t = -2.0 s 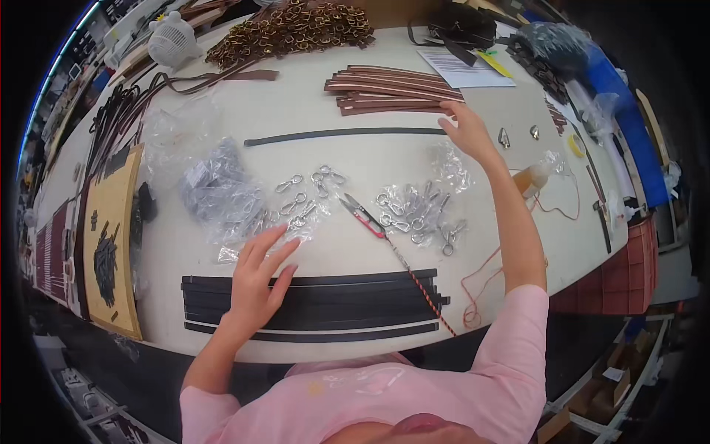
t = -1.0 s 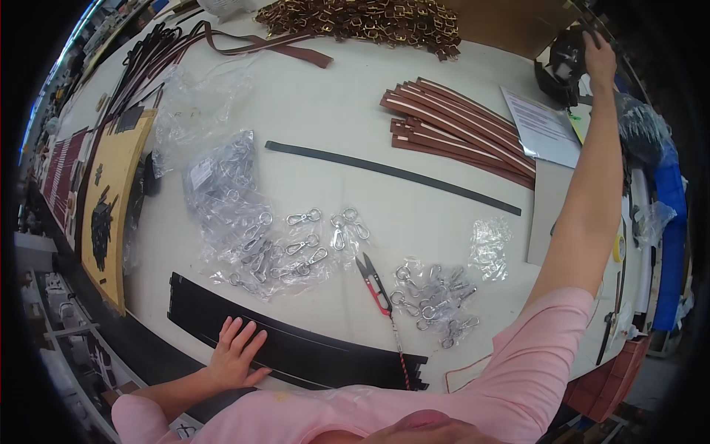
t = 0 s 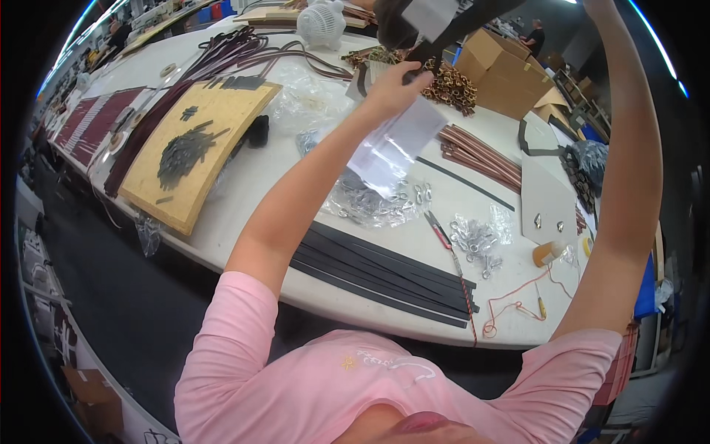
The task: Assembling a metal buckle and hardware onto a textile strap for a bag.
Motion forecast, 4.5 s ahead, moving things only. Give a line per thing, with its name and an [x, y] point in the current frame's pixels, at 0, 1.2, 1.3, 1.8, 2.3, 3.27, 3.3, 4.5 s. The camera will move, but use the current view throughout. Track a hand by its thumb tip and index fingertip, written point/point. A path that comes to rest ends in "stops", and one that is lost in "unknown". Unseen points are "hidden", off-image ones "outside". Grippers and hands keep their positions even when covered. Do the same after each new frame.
dark brown bag with shoulder strap: [427, 13] [408, 103] [416, 104] [410, 114] [408, 109] [396, 128] [395, 127] [373, 156]
printed sheet in clear plastic sleeve: [397, 144] [365, 130] [377, 138] [351, 116] [351, 116] [351, 116] [351, 116] hidden
left hand: [430, 77]/[420, 65] [342, 87]/[347, 75] [366, 100]/[374, 87] [399, 175]/[405, 170] [389, 131]/[399, 134] [345, 160]/[357, 156] [346, 162]/[358, 156] [336, 150]/[339, 146]
right hand: outside [419, 122]/[418, 125] [423, 121]/[421, 125] [402, 192]/[403, 179] [412, 161]/[410, 155] [367, 166]/[364, 147] [366, 167]/[364, 147] [482, 284]/[482, 281]

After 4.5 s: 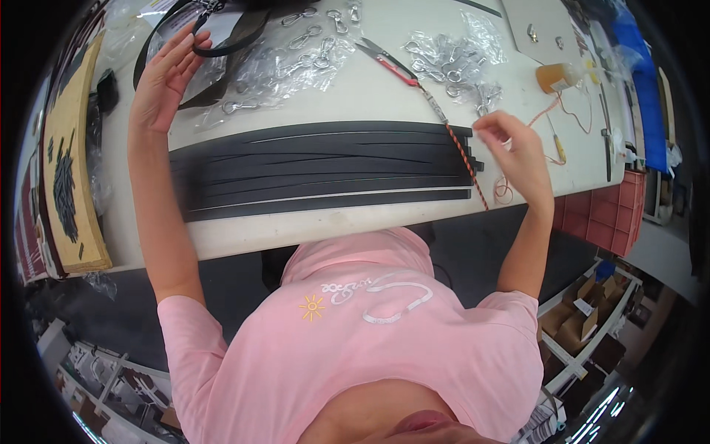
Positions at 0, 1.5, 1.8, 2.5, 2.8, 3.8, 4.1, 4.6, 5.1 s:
dark brown bag with shoulder strap: [238, 9] outside outside outside outside outside outside outside outside
printed sheet in clear plastic sleeve: hidden [181, 28] [171, 27] [164, 14] stops
left hand: [183, 39]/[194, 28] outside [188, 26]/[202, 14] [203, 35]/[212, 20] [205, 31]/[211, 26] [188, 32]/[210, 25] [191, 30]/[213, 20] [200, 19]/[220, 13] [178, 36]/[198, 29]

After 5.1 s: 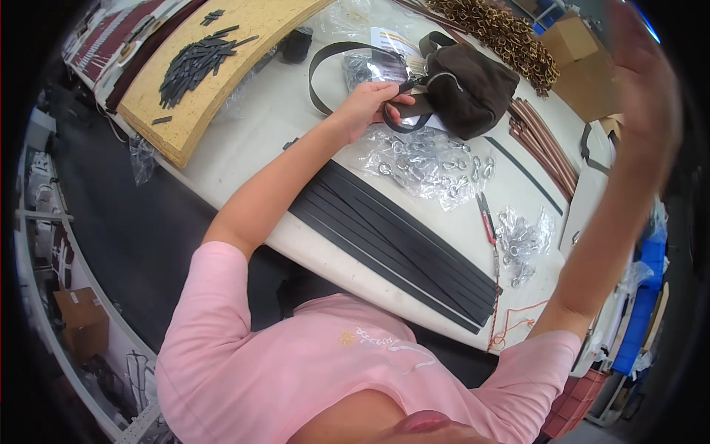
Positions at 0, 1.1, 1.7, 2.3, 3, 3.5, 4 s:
long black strap strip: hidden [338, 167] [358, 197] [338, 169] [342, 165] [340, 166] [342, 158]
left hand: [387, 85]/[399, 92] [373, 86]/[378, 97] [395, 98]/[403, 104] [395, 112]/[402, 106] [388, 101]/[398, 105] [388, 102]/[398, 106] [387, 98]/[404, 92]

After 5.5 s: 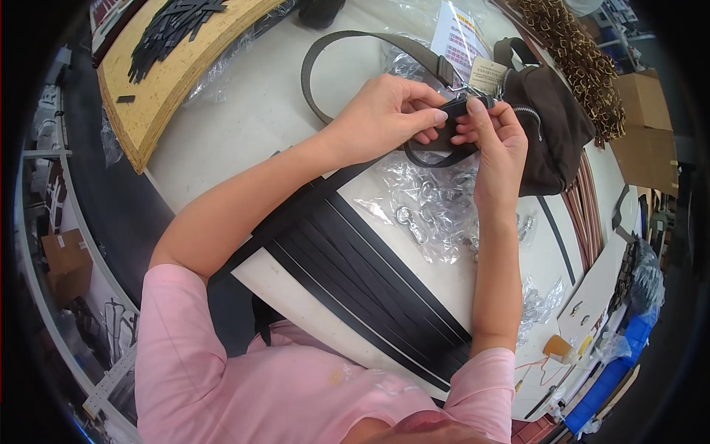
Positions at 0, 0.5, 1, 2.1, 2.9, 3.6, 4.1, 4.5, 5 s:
long black strap strip: [342, 178] [343, 182] [345, 184] [349, 195] [348, 215] stops

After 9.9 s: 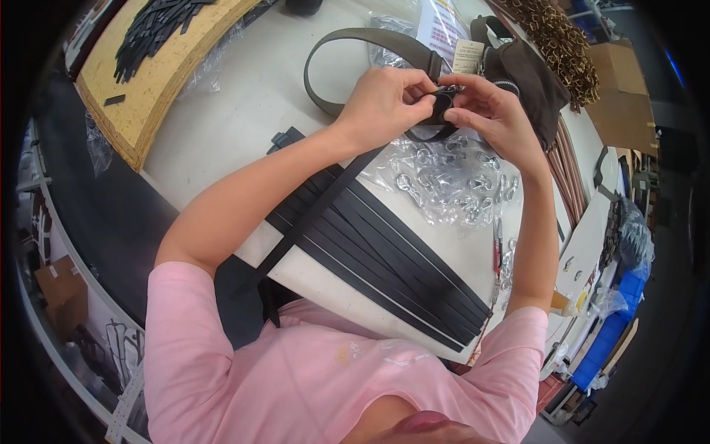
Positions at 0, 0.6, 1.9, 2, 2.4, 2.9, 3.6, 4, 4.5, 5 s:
long black strap strip: [341, 183] [337, 174] [344, 167] [345, 166] [342, 170] [335, 167] [330, 166] [334, 163] stops
right hand: [450, 112]/[443, 83] [448, 97]/[437, 86] [451, 111]/[456, 87] [449, 112]/[451, 91] [445, 112]/[450, 101] [450, 98]/[449, 96] [453, 94]/[449, 92] [456, 93]/[447, 85] [461, 98]/[449, 92] [450, 97]/[446, 92]

